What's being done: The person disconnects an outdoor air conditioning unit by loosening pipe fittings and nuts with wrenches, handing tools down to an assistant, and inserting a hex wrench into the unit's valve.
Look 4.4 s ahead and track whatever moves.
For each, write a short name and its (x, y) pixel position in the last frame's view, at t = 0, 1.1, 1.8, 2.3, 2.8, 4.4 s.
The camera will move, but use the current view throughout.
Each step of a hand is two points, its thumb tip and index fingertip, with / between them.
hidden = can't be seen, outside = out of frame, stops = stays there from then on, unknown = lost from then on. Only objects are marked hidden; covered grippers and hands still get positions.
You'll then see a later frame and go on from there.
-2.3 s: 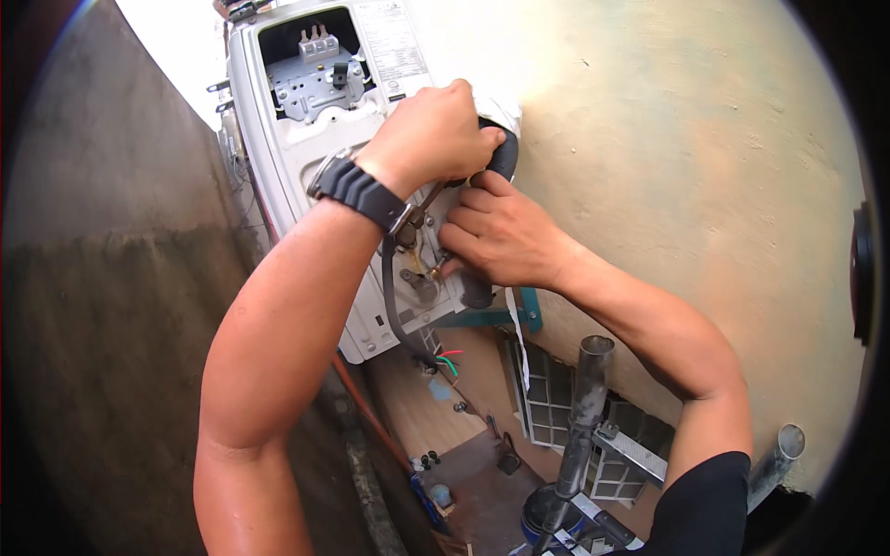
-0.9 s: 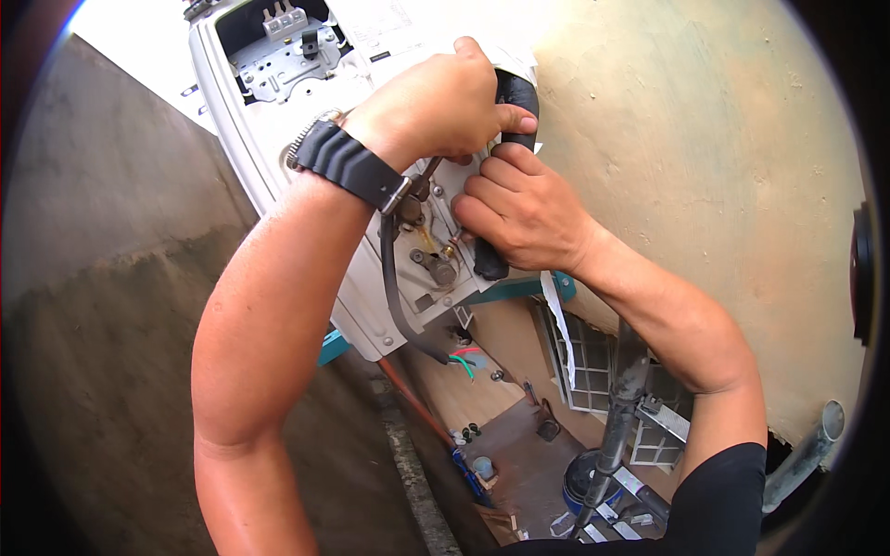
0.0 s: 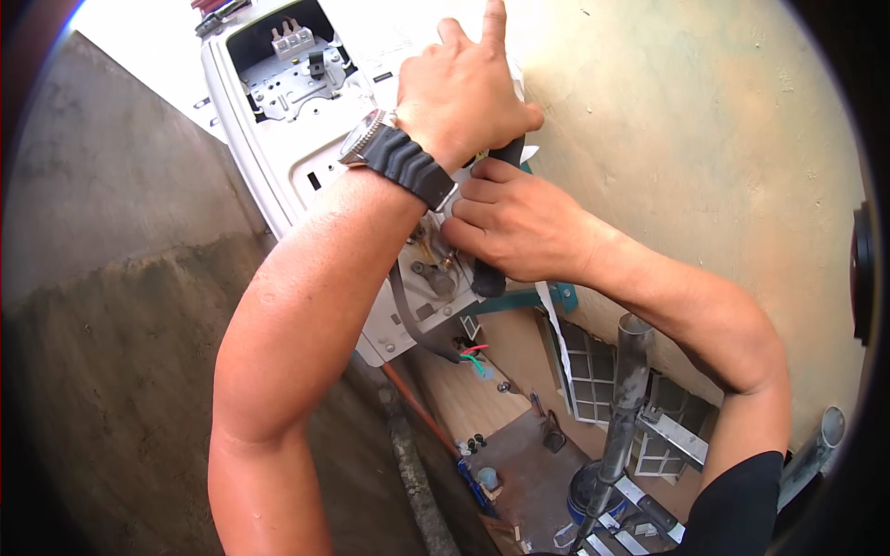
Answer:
left hand: (528, 99)/(484, 19) (526, 112)/(517, 67) stops
right hand: (472, 239)/(471, 232) (467, 259)/(454, 250) (468, 263)/(458, 248) (471, 260)/(456, 251) (469, 262)/(454, 248) (472, 258)/(459, 257)

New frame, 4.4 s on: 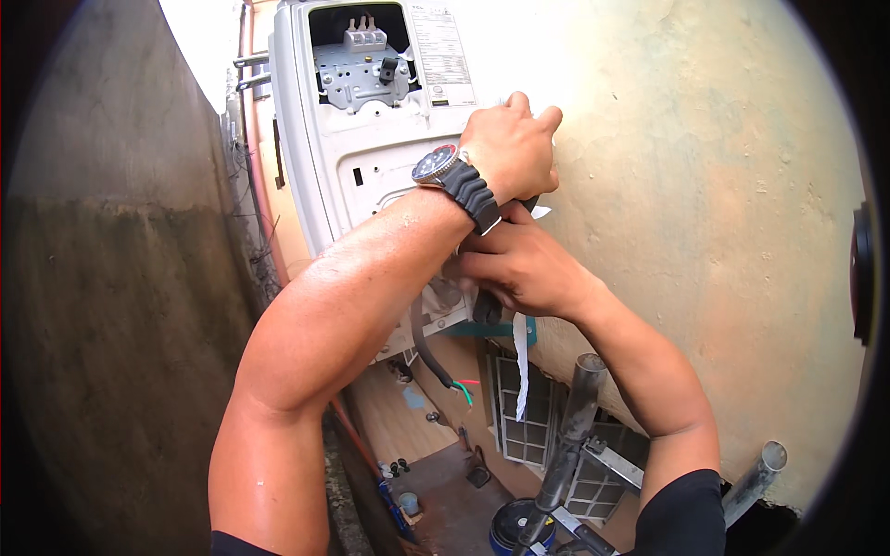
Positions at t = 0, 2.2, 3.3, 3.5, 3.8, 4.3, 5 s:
large adjustable wrench: hidden hidden (172, 128) (130, 283) (254, 445) (440, 477) (546, 396)
slim adjustable wrench: hidden hidden (183, 117) (141, 239) (226, 476) (422, 510) (552, 407)
copper pipe with black insulation: (526, 206) (518, 195) (522, 197) (505, 226) stops
left hand: (544, 165)/(542, 129) (271, 64)/(233, 94) (130, 141)/(144, 136) (72, 298)/(84, 280) (135, 474)/(168, 480) (435, 519)/(409, 533) (476, 523)/(475, 486)
right hand: (474, 281)/(464, 278) (483, 278)/(471, 272) (472, 287)/(473, 274) (472, 300)/(456, 278) (466, 303)/(453, 287) (499, 483)/(451, 480) (539, 421)/(554, 400)

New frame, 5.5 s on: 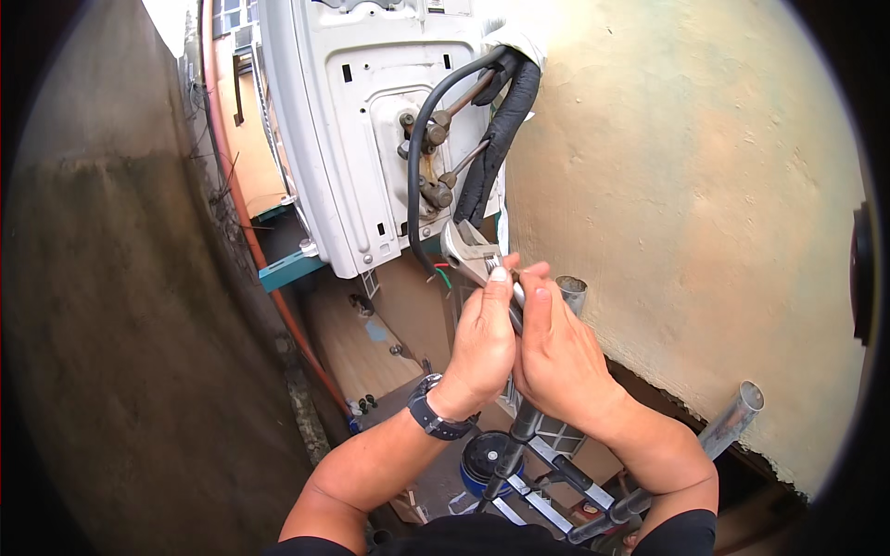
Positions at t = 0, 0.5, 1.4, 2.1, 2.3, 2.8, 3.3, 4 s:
large adjustable wrench: (487, 275) (491, 304) (412, 240) (425, 245) (438, 245) (446, 248) (447, 248) (440, 246)
slim adjustable wrench: (516, 299) (567, 305) (481, 199) (466, 190) (464, 188) (466, 186) (494, 165) (466, 191)
left hand: (500, 270)/(524, 257) (468, 242)/(486, 241) (443, 230)/(425, 200) (453, 232)/(436, 193) (452, 229)/(438, 186) stops
right hand: (518, 324)/(529, 278) (570, 331)/(570, 289) (487, 220)/(499, 203) (465, 220)/(489, 199) (471, 214)/(492, 193) (468, 213)/(496, 193) (512, 193)/(532, 184) (476, 220)/(492, 206)

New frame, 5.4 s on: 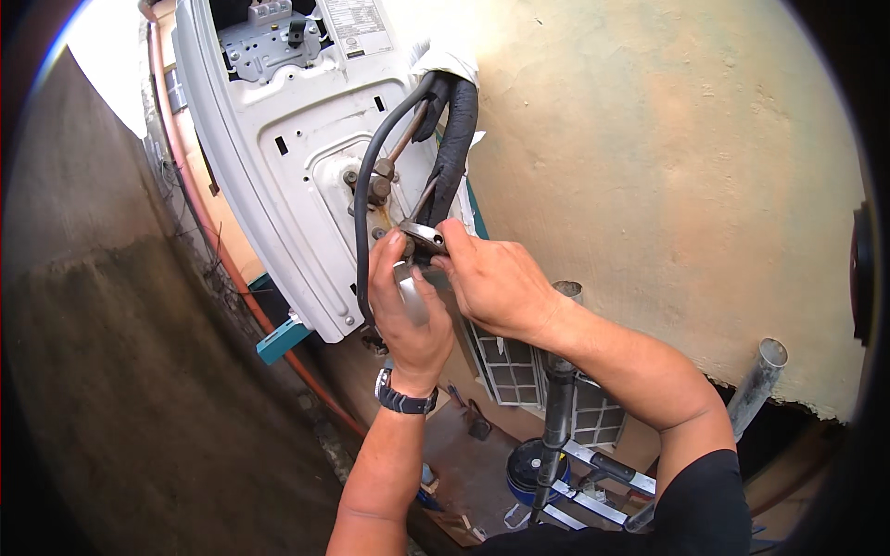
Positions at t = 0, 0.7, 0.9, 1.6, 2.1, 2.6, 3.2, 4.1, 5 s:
large adjustable wrench: (412, 295) (409, 289) (413, 289) (395, 289) (398, 265) (411, 291) (419, 295) (425, 295) (418, 291)
slim adjustable wrench: (426, 238) (405, 222) (439, 226) (411, 236) (410, 231) (459, 279) (466, 274) (479, 269) (488, 256)
left hand: (417, 271)/(395, 237) (417, 266)/(394, 234) (418, 264)/(396, 235) (414, 260)/(391, 237) (422, 242)/(395, 216) (422, 250)/(397, 239) (430, 253)/(390, 242) (407, 270)/(393, 238) (407, 276)/(390, 243)
right hand: (437, 265)/(453, 245) (461, 250)/(460, 220) (453, 252)/(466, 231) (420, 256)/(434, 242) (429, 248)/(444, 238) (514, 271)/(468, 252) (624, 283)/(580, 309) (636, 303)/(599, 315) (647, 288)/(615, 301)

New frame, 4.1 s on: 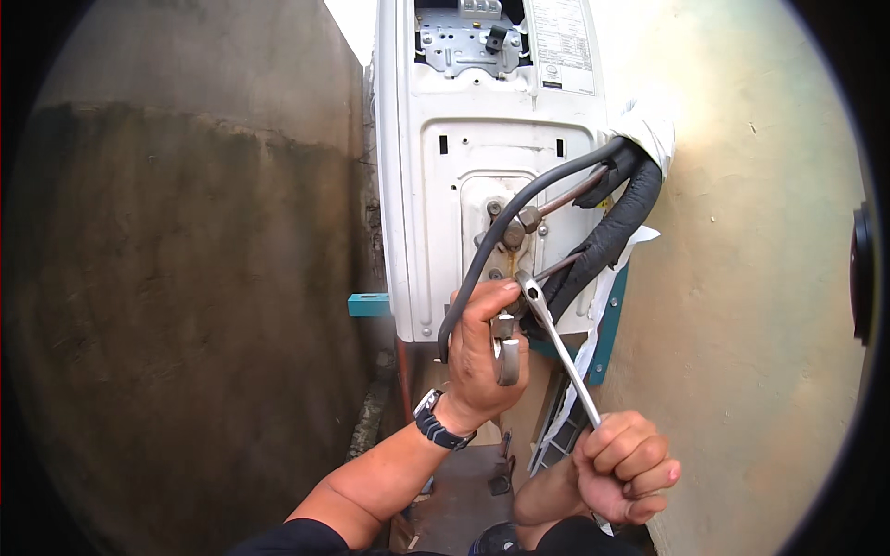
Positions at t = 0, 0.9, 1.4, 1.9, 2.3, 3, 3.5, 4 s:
large adjustable wrench: (506, 354) (504, 346) (500, 343) (493, 340) (481, 341) (487, 341) stops
slim adjustable wrench: (567, 366) (572, 363) (565, 354) (567, 354) (587, 348) (587, 352) (575, 351) (579, 348)
right hand: (664, 506)/(632, 486) (676, 508)/(647, 491) (658, 499)/(666, 489) (682, 497)/(648, 498) (679, 511)/(650, 503) (666, 508)/(644, 497) (623, 500)/(646, 498) (621, 501)/(651, 496)

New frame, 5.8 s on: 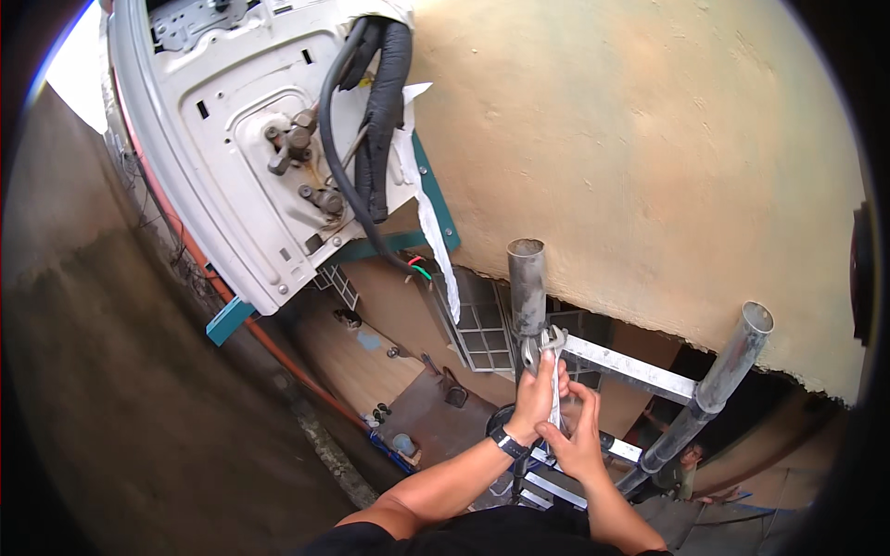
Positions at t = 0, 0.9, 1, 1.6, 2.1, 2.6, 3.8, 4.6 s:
large adjustable wrench: (555, 373) (617, 544) (632, 528) hidden hidden (631, 517) (579, 461) (368, 306)
black electrical cable: (330, 150) (330, 150) (330, 150) (330, 150) (330, 150) (330, 150) (330, 150) (416, 171)
left hand: (546, 352)/(561, 372) (512, 372)/(495, 352) (524, 366)/(502, 344) (525, 366)/(495, 353) (533, 363)/(502, 346) (517, 346)/(491, 325) (418, 321)/(416, 302) (411, 128)/(388, 67)
right hand: (548, 416)/(578, 388) (620, 526)/(615, 531) (628, 522)/(623, 526) (645, 490)/(642, 492) (650, 482)/(648, 485) (627, 512)/(626, 512) (584, 471)/(585, 473) (362, 314)/(362, 289)

